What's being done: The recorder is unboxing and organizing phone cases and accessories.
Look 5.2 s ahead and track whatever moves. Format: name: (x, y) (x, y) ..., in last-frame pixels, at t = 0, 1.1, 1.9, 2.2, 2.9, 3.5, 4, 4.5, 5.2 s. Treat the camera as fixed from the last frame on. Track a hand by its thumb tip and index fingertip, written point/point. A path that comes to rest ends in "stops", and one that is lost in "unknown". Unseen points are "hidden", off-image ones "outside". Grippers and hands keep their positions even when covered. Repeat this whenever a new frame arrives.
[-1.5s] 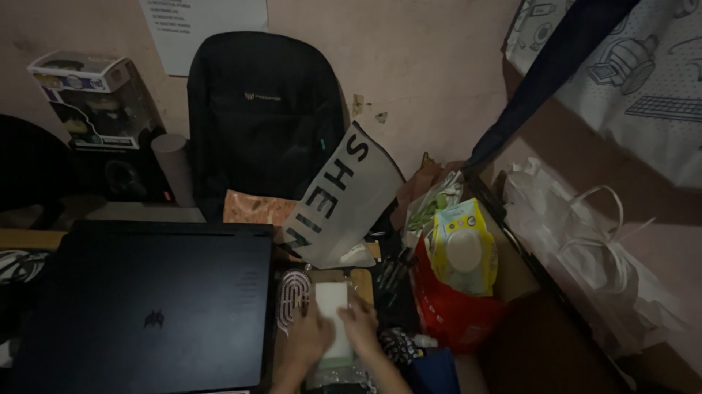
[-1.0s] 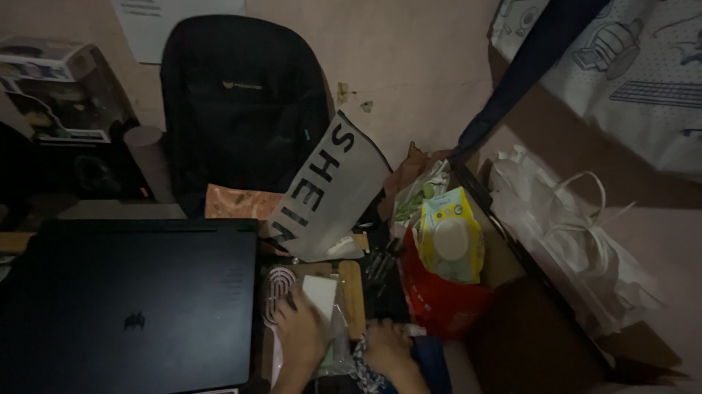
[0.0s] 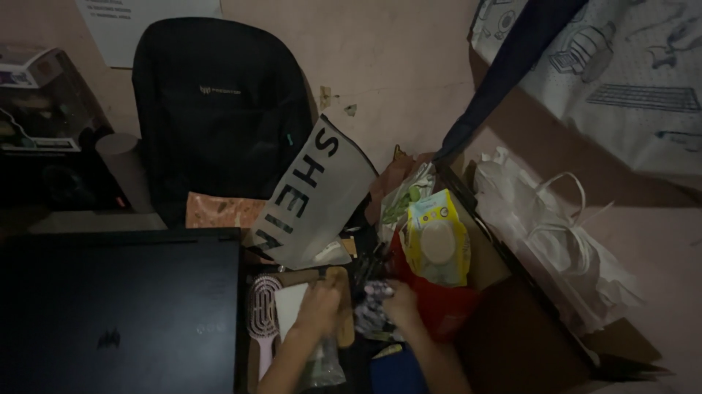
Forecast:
stack of plastic-wrapped phone cases with white box: (306, 326) (307, 323) (301, 321) (302, 321) (311, 325) (318, 325) (344, 304) (376, 298) (384, 318)
black-and-white patterned fabric scrunchie: (374, 310) (355, 291) (359, 299) (364, 303) (348, 333) stops
left hand: (347, 307)/(345, 287) (341, 324)/(330, 324) (340, 323)/(330, 322) (340, 323)/(333, 323) (304, 322)/(278, 308) (297, 325)/(286, 305) (301, 284)/(306, 291) (311, 272)/(313, 260) (343, 287)/(373, 301)
right hand: (376, 293)/(375, 283) (370, 307)/(356, 283) (360, 311)/(370, 284) (363, 301)/(374, 284) (325, 307)/(341, 306) (312, 320)/(337, 301) (349, 292)/(345, 277) (385, 285)/(371, 278) (400, 299)/(391, 302)

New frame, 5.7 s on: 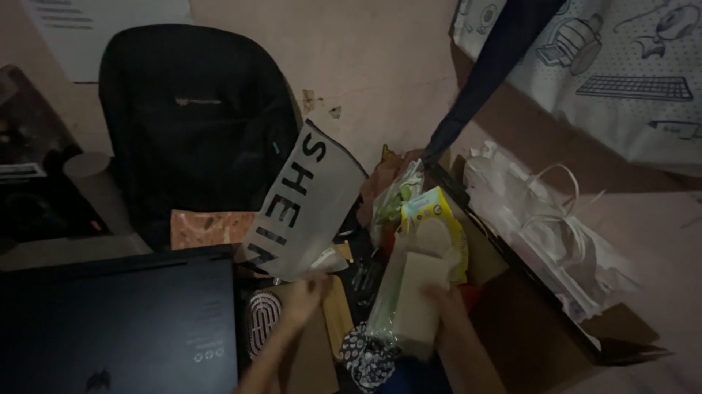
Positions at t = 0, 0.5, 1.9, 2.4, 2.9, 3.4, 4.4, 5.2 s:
stack of plastic-wrapped phone cases with white box: (415, 293) (416, 257) (371, 279) (379, 288) (379, 234) (369, 231) (345, 303) (384, 356)
frosted SHEIN zip bag: (302, 205) (302, 205) (302, 205) (302, 205) (309, 208) (316, 202) (319, 257) (337, 297)
left hand: (323, 279)/(325, 279) (353, 322)/(356, 302) (356, 275)/(354, 257) (359, 288)/(357, 263) (301, 184)/(301, 173) (306, 171)/(307, 163) (300, 223)/(315, 236) (340, 272)/(336, 258)
right hand: (423, 285)/(422, 277) (429, 249)/(433, 238) (387, 267)/(387, 249) (374, 284)/(380, 265) (378, 235)/(392, 225) (373, 229)/(393, 207) (354, 311)/(341, 291) (406, 363)/(389, 340)

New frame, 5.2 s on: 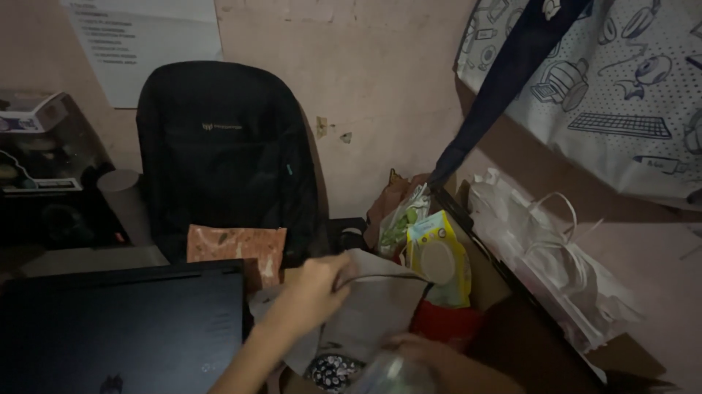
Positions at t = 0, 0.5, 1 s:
stack of plastic-wrapped phone cases with white box: (389, 375) (423, 350) hidden
left hand: (348, 289)/(345, 275) (365, 297)/(370, 280) (386, 305)/(389, 292)
right hand: (411, 383)/(395, 359) (461, 368)/(449, 346) unknown

